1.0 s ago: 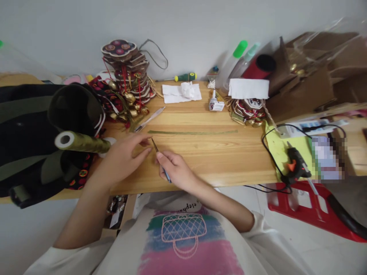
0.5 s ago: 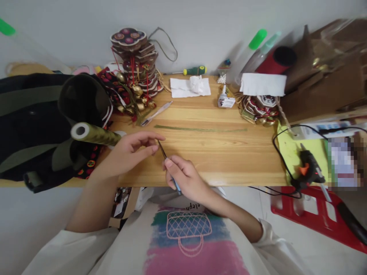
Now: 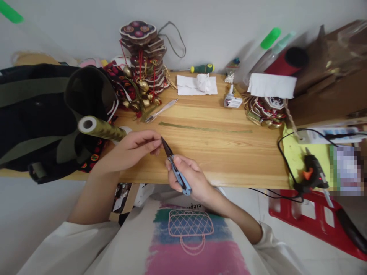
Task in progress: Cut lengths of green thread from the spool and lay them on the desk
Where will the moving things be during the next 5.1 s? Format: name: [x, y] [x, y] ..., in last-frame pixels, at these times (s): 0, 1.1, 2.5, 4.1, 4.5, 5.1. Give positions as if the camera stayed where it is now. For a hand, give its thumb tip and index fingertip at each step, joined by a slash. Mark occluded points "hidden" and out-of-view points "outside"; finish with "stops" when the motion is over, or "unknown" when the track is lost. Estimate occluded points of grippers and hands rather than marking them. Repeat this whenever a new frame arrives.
blue-handled thread snips: [175, 167] [186, 137] [251, 133] [267, 136] stops
thin strand of green thread: hidden [168, 145] [201, 136] [208, 131] stops
left hand: [165, 143]/[159, 150] [163, 142]/[160, 149] [164, 139]/[163, 142] [160, 137]/[163, 130] [159, 137]/[162, 132] [156, 134]/[159, 129]
right hand: [176, 155]/[167, 170] [175, 140]/[174, 142] [237, 132]/[239, 139] [255, 135]/[256, 138] stops

